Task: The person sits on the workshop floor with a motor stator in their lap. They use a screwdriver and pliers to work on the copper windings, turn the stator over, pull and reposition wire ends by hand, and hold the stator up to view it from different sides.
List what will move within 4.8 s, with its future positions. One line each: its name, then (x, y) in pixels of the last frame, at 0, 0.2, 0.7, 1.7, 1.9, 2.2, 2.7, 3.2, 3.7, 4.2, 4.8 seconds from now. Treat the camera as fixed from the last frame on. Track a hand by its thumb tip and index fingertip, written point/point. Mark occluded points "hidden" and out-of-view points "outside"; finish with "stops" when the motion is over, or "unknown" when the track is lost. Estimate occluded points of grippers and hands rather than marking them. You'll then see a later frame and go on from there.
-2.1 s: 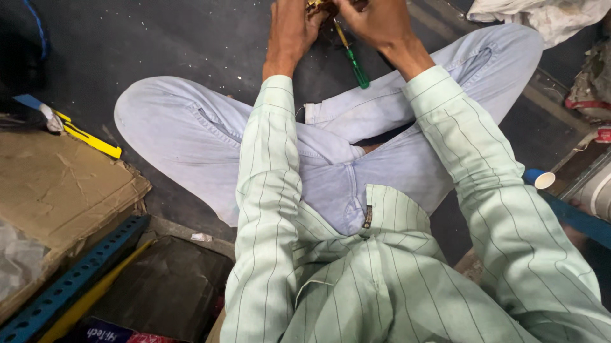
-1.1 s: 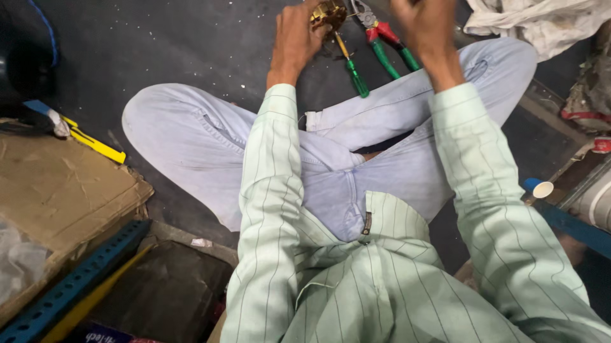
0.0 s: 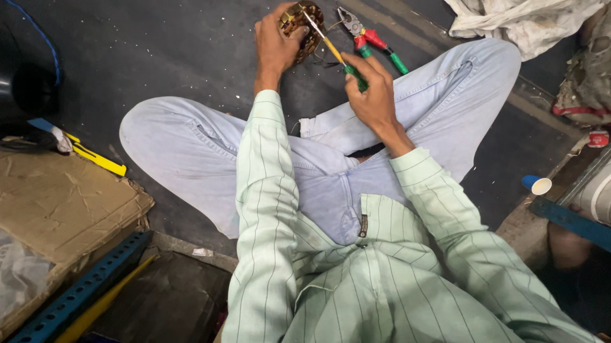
round motor stator with copper windings: (303, 27) (293, 31) (280, 34) (301, 30) (302, 30) (288, 32) (293, 36) (312, 34) (318, 38) (325, 41) (326, 38)
green-handled screwdriver with yellow shaft: (342, 61) (328, 55) (302, 50) (342, 55) (340, 58) (310, 49) (327, 23) (360, 64) (367, 81) (384, 79) (382, 56)
left hand: (304, 29)/(295, 3) (295, 24)/outside (279, 23)/(273, 5) (297, 31)/outside (297, 32)/outside (288, 30)/outside (292, 32)/outside (313, 31)/(311, 10) (320, 42)/(320, 19) (327, 53)/(334, 28) (328, 48)/(331, 23)
right hand: (350, 77)/(345, 55) (332, 70)/(327, 45) (308, 67)/(302, 45) (344, 67)/(343, 48) (338, 66)/(339, 48) (312, 63)/(311, 44) (325, 38)/(326, 15) (360, 76)/(362, 58) (374, 95)/(370, 77) (392, 90)/(387, 75) (389, 62)/(379, 47)

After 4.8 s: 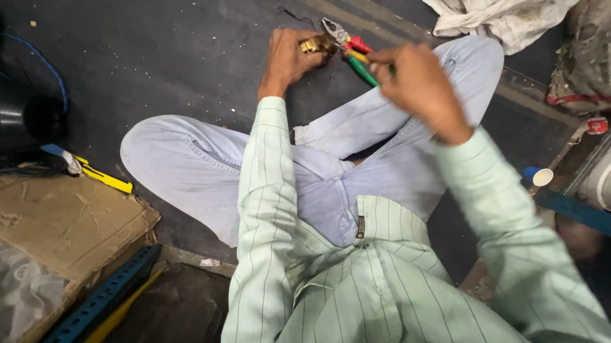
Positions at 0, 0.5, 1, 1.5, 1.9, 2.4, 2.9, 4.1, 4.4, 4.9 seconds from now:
round motor stator with copper windings: (316, 47) (315, 47) (317, 48) (326, 59) (321, 56) (310, 44) (318, 40) (304, 48) stops
green-handled screwdriver with yellow shaft: (368, 61) (367, 62) (378, 68) (384, 61) (383, 66) (365, 86) (368, 81) (315, 47) (330, 59) (325, 63)
left hand: (319, 56)/(319, 32) (318, 54)/(319, 32) (320, 59)/(322, 33) (325, 69)/(332, 45) (323, 66)/(325, 40) (315, 48)/(312, 27) (321, 46)/(319, 25) unknown
right hand: (376, 66)/(365, 52) (372, 75)/(369, 55) (385, 78)/(378, 61) (399, 66)/(389, 55) (390, 70)/(383, 59) (366, 95)/(364, 75) (374, 92)/(369, 73) (332, 63)/(321, 47) (332, 63)/(323, 47) (331, 67)/(327, 45)

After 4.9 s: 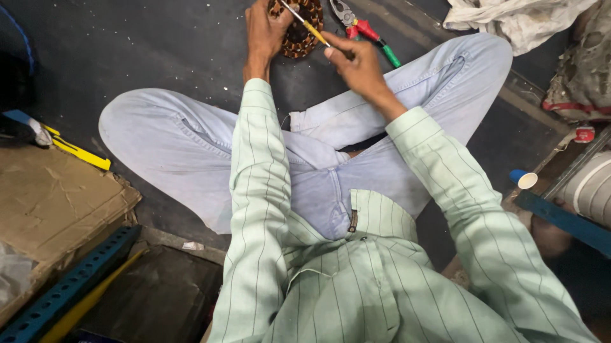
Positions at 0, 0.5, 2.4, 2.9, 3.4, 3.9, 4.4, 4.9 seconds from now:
round motor stator with copper windings: (299, 27) (298, 23) (302, 42) (305, 31) stops
green-handled screwdriver with yellow shaft: (326, 44) (313, 41) hidden (309, 37) (311, 2) (319, 34) (320, 36) (318, 6)
left hand: (295, 3)/outside (282, 12)/outside (280, 5)/(280, 11) outside outside outside outside outside
right hand: (332, 49)/(329, 24) (315, 51)/(313, 30) (323, 40)/(317, 23) (318, 61)/(313, 35) (322, 5)/outside (324, 53)/(322, 35) (323, 53)/(322, 29) (326, 24)/outside

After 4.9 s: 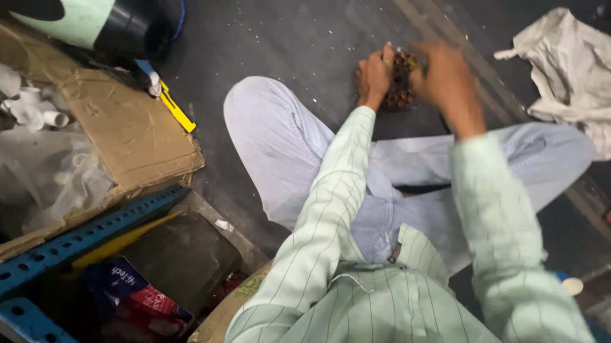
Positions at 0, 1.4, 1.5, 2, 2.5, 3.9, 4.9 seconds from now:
round motor stator with copper windings: (400, 80) (415, 70) (412, 80) (408, 74) (407, 71) (385, 94) (385, 94)
green-handled screwdriver with yellow shaft: (413, 62) (432, 123) (431, 123) (426, 132) (426, 128) (435, 87) (396, 39)
red and green pliers: (453, 91) (453, 91) (453, 91) (453, 91) (453, 91) (453, 91) (480, 55)
left hand: (392, 33)/(388, 40) (407, 44)/(401, 45) (408, 53)/(402, 55) (394, 42)/(382, 54) (387, 39)/(386, 36) (398, 59)/(411, 43) (391, 43)/(400, 37)
right hand: (415, 79)/(411, 55) (424, 139)/(435, 117) (427, 135)/(436, 116) (425, 144)/(428, 128) (426, 139)/(427, 123) (437, 98)/(453, 84) (467, 68)/(478, 53)

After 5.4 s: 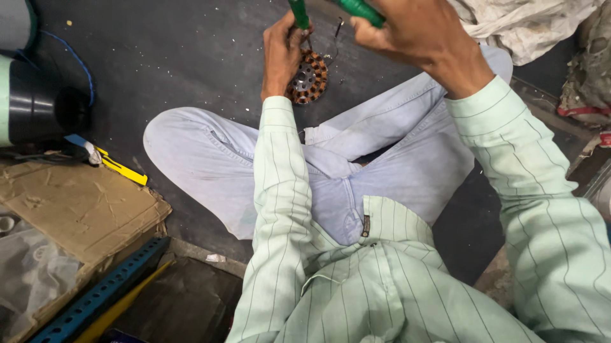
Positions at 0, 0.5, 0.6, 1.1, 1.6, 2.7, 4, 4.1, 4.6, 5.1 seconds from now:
green-handled screwdriver with yellow shaft: (303, 23) (307, 25) (307, 25) (307, 26) (309, 27) (309, 26) (311, 27) (313, 30) (319, 26) (298, 23)
red and green pliers: (347, 4) (334, 8) (330, 8) (336, 17) (336, 15) (346, 14) (336, 21) (335, 22) (347, 24) (358, 20)
left hand: (303, 27)/(305, 20) (301, 27)/(306, 17) (302, 28)/(306, 18) (303, 30)/(307, 20) (304, 33)/(307, 23) (306, 28)/(309, 17) (308, 30)/(310, 23) (307, 34)/(308, 22) (314, 31)/(318, 11) (297, 21)/(300, 15)
right hand: (360, 22)/(363, 1) (365, 32)/(355, 2) (364, 36)/(351, 3) (369, 46)/(351, 7) (364, 48)/(352, 4) (377, 43)/(371, 8) unknown

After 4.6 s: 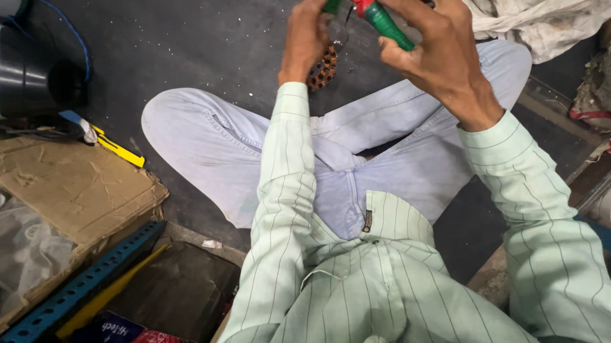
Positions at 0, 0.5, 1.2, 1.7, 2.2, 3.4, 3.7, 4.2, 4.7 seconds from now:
green-handled screwdriver with yellow shaft: (330, 10) (308, 5) (320, 11) (324, 12) (316, 5) (323, 9) (319, 5) (321, 5) (330, 7)
red and green pliers: (367, 6) (379, 2) (353, 4) outside (381, 8) outside outside outside outside
left hand: (325, 14)/outside (307, 2)/outside (315, 11)/outside (321, 15)/outside (316, 2)/outside (322, 14)/(321, 7) (317, 9)/outside (315, 11)/outside (326, 16)/outside
right hand: (390, 42)/(387, 1) (402, 36)/outside (377, 39)/outside (374, 27)/outside (391, 38)/(394, 11) (422, 16)/outside (420, 14)/outside (380, 34)/outside (389, 31)/outside

